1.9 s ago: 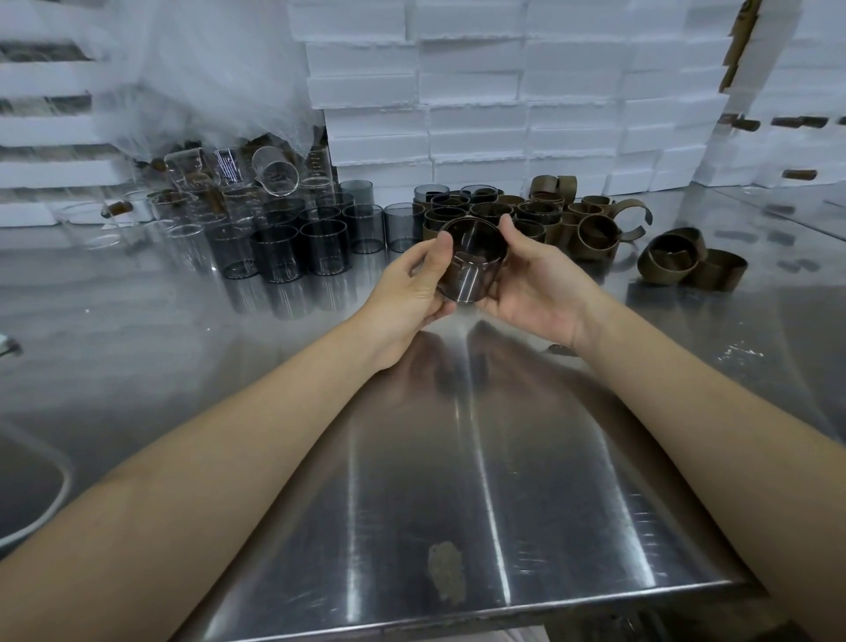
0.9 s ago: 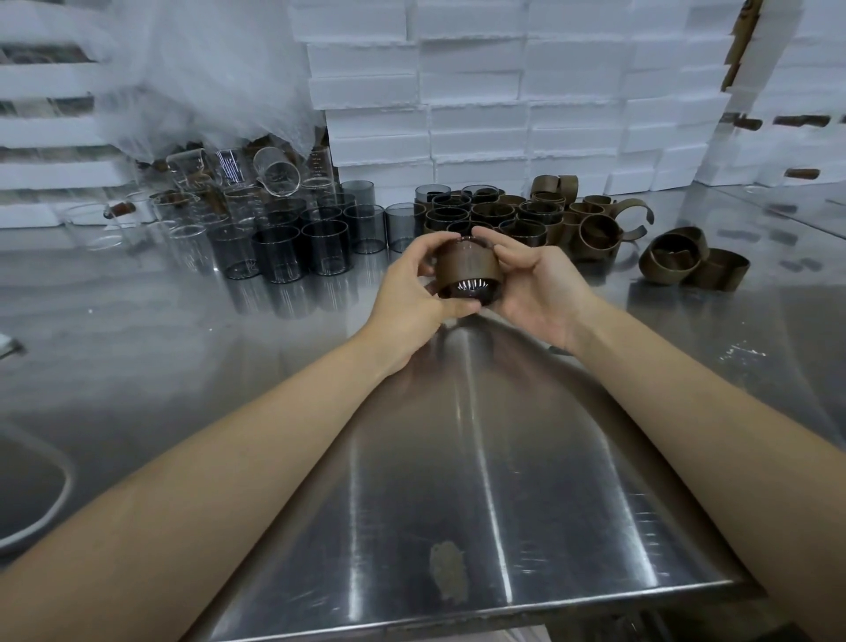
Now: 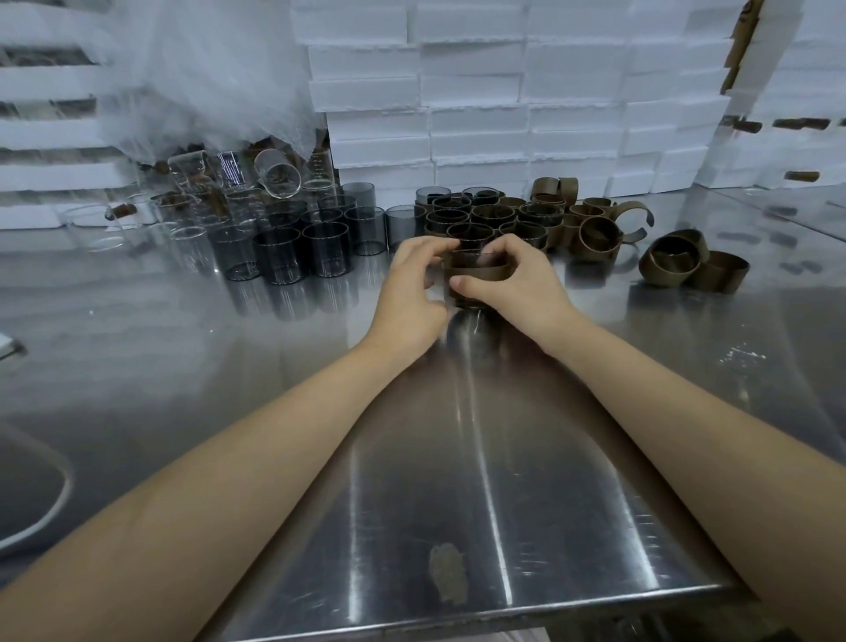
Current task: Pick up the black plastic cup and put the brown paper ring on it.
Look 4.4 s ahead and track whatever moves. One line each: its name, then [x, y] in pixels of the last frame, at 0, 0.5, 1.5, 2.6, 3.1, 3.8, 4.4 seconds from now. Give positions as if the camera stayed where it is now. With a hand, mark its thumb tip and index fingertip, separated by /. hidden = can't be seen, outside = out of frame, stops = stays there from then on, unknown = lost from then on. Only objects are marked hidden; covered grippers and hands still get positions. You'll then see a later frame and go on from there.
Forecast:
black translucent plastic cup: [477, 277] [508, 275] [496, 240] stops
brown paper ring: [477, 282] [508, 282] hidden hidden hidden hidden hidden
black translucent plastic cup: [328, 249] [327, 247] [469, 269] [466, 274] [453, 280] [481, 255] [472, 274]
left hand: [435, 307]/[455, 243] [362, 282]/[339, 232] [484, 298]/[457, 230] [457, 244]/[449, 254] [486, 283]/[444, 250] [474, 277]/[468, 237] [450, 252]/[457, 249]
right hand: [451, 280]/[476, 265] [478, 286]/[512, 242] [457, 312]/[467, 248] [449, 301]/[453, 244] [449, 306]/[443, 255] [460, 314]/[474, 246] [459, 312]/[460, 244]

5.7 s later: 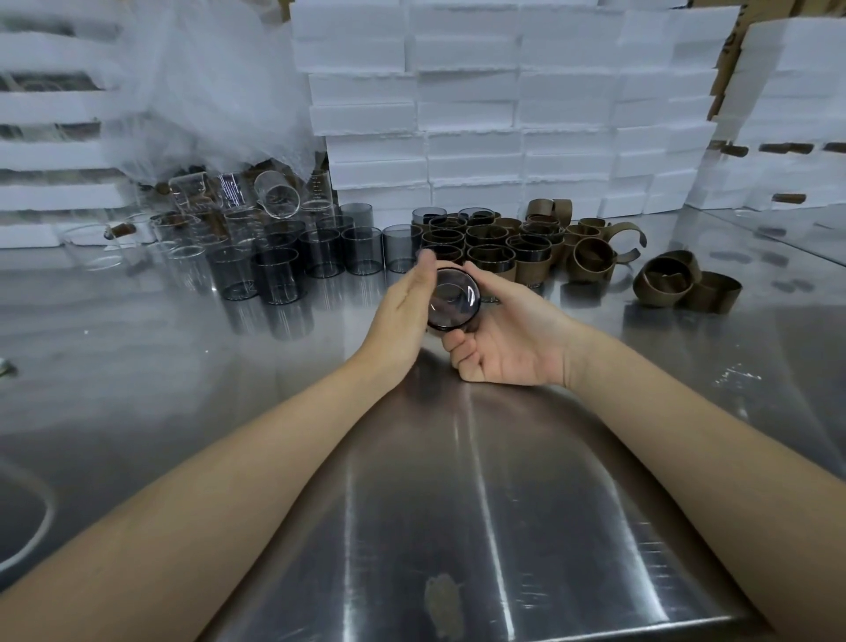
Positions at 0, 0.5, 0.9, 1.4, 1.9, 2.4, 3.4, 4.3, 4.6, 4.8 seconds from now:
black translucent plastic cup: [452, 299] [447, 304] [455, 291] [461, 292] [458, 292] [443, 281] [466, 280] [461, 287] [439, 278] [434, 281]
left hand: [440, 248]/[469, 268] [438, 251]/[465, 270] [453, 270]/[463, 260] [482, 292]/[439, 231] [477, 293]/[487, 285] [470, 281]/[482, 275] [447, 270]/[444, 241] [508, 310]/[471, 272] [466, 290]/[444, 260] [460, 280]/[441, 260]
right hand: [456, 265]/[435, 319] [454, 268]/[430, 327] [469, 250]/[437, 313] [444, 332]/[467, 298] [458, 344]/[458, 277] [487, 303]/[466, 276] [440, 313]/[473, 278] [462, 306]/[459, 271] [495, 310]/[469, 319] [553, 284]/[530, 280]

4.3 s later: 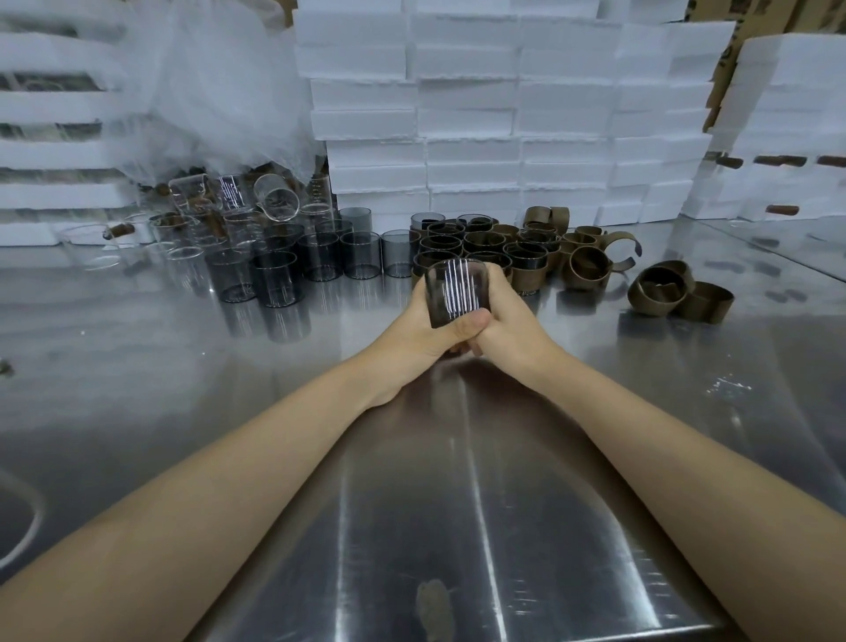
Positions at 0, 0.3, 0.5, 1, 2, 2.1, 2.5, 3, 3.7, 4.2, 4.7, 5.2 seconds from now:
black translucent plastic cup: [457, 294] [436, 284] [431, 287] [429, 295] [433, 296] [433, 296] [438, 297] [456, 308] [461, 308] [464, 308] [466, 310] [468, 289]
brown paper ring: [587, 267] [587, 267] [587, 267] [580, 272] [570, 278] [565, 280] [498, 264] [464, 285] [465, 289] [468, 295] [467, 297] [468, 279]
left hand: [503, 318]/[468, 279] [463, 297]/[441, 267] [456, 287]/[438, 267] [443, 281]/[422, 274] [445, 274]/[418, 260] [444, 275]/[415, 257] [447, 284]/[440, 264] [451, 299]/[464, 268] [450, 274]/[467, 285] [465, 321]/[456, 271] [458, 322]/[456, 273] [462, 287]/[469, 280]
right hand: [459, 312]/[455, 278] [490, 316]/[465, 325] [548, 292]/[526, 288] [554, 299]/[558, 305] [562, 289]/[553, 284] [568, 287]/[567, 272] [526, 256]/[500, 252] [491, 271]/[490, 270] [483, 289]/[510, 314] [487, 291]/[525, 308] [472, 292]/[516, 307] [476, 267]/[460, 277]

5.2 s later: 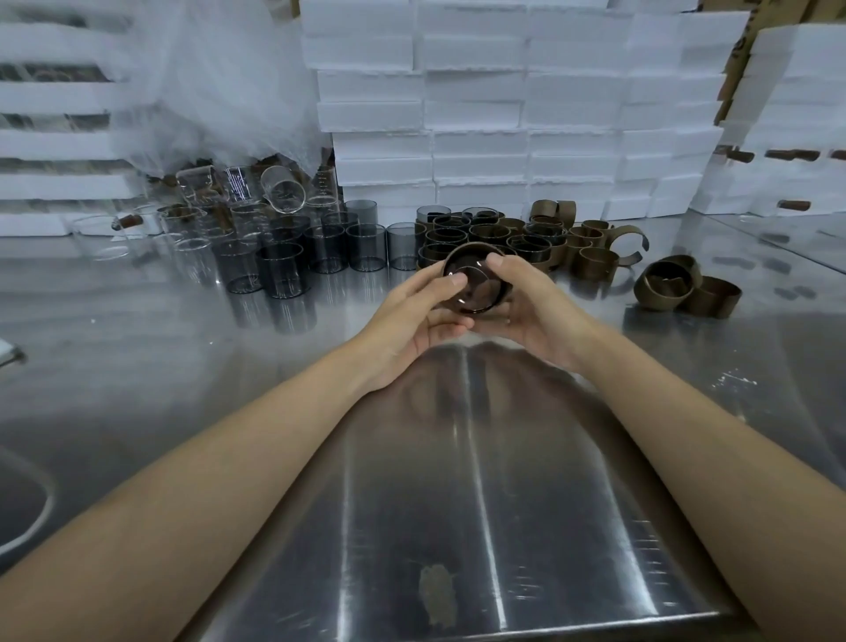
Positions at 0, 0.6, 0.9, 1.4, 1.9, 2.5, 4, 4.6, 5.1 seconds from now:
black translucent plastic cup: [473, 281] [479, 276] [483, 273] [470, 278] [453, 283] [457, 287] [473, 294] [505, 294] [506, 282]
brown paper ring: [475, 270] [479, 284] [481, 281] [470, 277] [453, 282] [457, 285] [472, 300] [505, 302] [505, 291]
black translucent plastic cup: [283, 270] [283, 270] [283, 270] [283, 270] [283, 270] [283, 270] [283, 270] [296, 276] [430, 314]
left hand: [467, 278]/[475, 272] [459, 262]/[473, 282] [464, 268]/[480, 271] [462, 314]/[459, 241] [449, 323]/[441, 258] [452, 322]/[429, 281] [403, 313]/[405, 276] [335, 256]/[330, 279] [450, 292]/[427, 308]
right hand: [482, 258]/[466, 269] [506, 227]/[459, 253] [506, 231]/[465, 247] [492, 253]/[463, 250] [487, 317]/[454, 272] [474, 284]/[461, 254] [456, 286]/[494, 290] [482, 297]/[516, 267] [508, 289]/[530, 287]

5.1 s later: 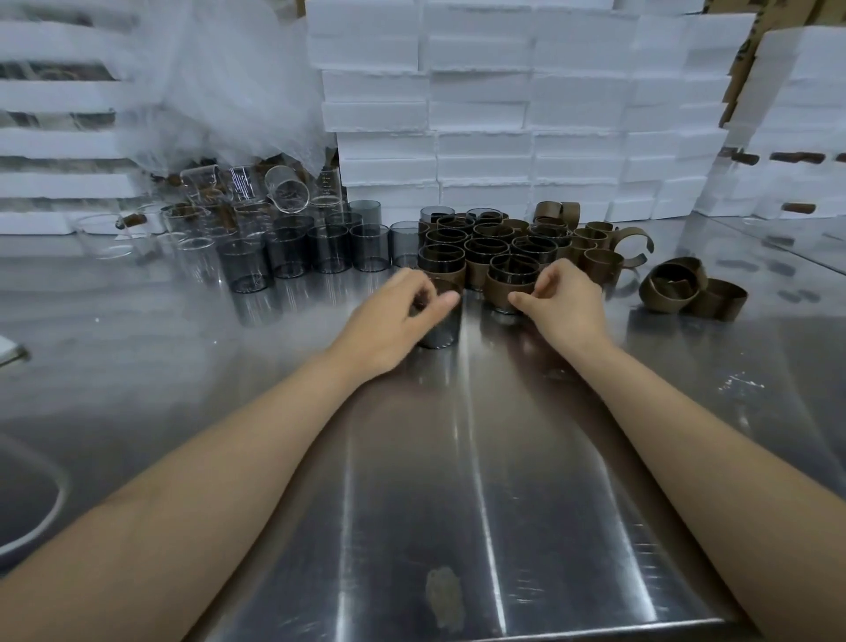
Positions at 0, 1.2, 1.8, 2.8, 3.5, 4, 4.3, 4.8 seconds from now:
black translucent plastic cup: [512, 283] [497, 262] stops
brown paper ring: [510, 293] [501, 271] stops
black translucent plastic cup: [436, 315] [478, 297] [470, 304] [458, 304] [474, 294] [461, 280] [452, 295] [455, 303]
left hand: [455, 293]/[432, 309] [465, 311]/[484, 276] [451, 285]/[454, 292] [481, 326]/[458, 285] [446, 297]/[476, 285] [441, 252]/[470, 252] [486, 310]/[465, 234] [446, 262]/[469, 275]
right hand: [513, 291]/[535, 288] [456, 340]/[468, 280] [458, 352]/[458, 283] [452, 350]/[444, 276] [458, 341]/[459, 278] [458, 299]/[455, 267] [469, 263]/[421, 306] [459, 273]/[431, 319]

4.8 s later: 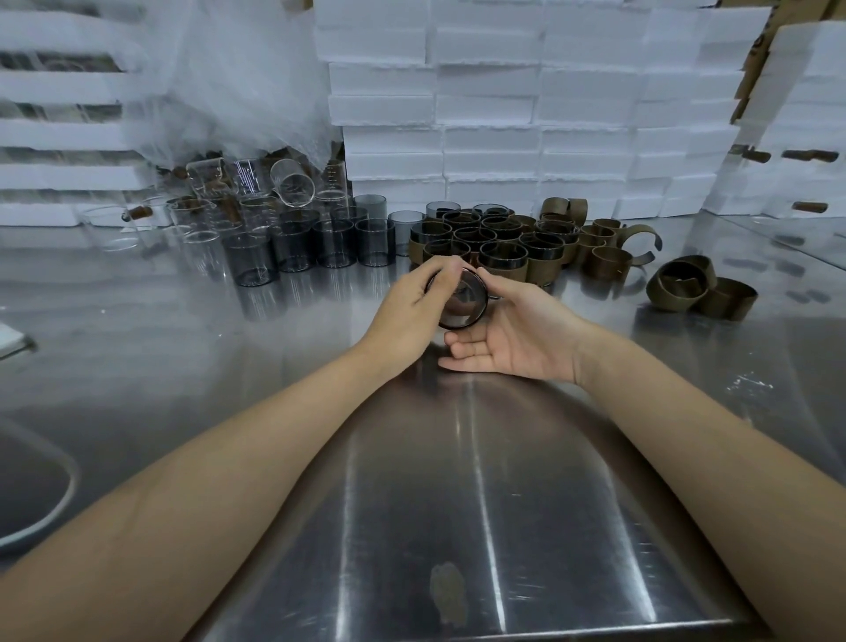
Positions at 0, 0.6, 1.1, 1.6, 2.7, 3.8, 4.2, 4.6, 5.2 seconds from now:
black translucent plastic cup: [461, 299] [455, 299] [465, 294] [465, 289] [459, 286] [460, 291] [469, 286] [469, 288] [440, 289]
left hand: [453, 258]/[475, 271] [487, 283]/[482, 276] [464, 249]/[477, 250] [471, 272]/[478, 263] [418, 292]/[456, 243] [490, 279]/[491, 275] [490, 275]/[493, 274] [499, 288]/[508, 296] [424, 247]/[456, 257]
right hand: [465, 269]/[436, 314] [468, 272]/[432, 315] [477, 264]/[445, 310] [478, 266]/[448, 310] [453, 301]/[462, 298] [460, 344]/[477, 296] [478, 335]/[459, 254] [504, 313]/[468, 301] [464, 342]/[434, 250]

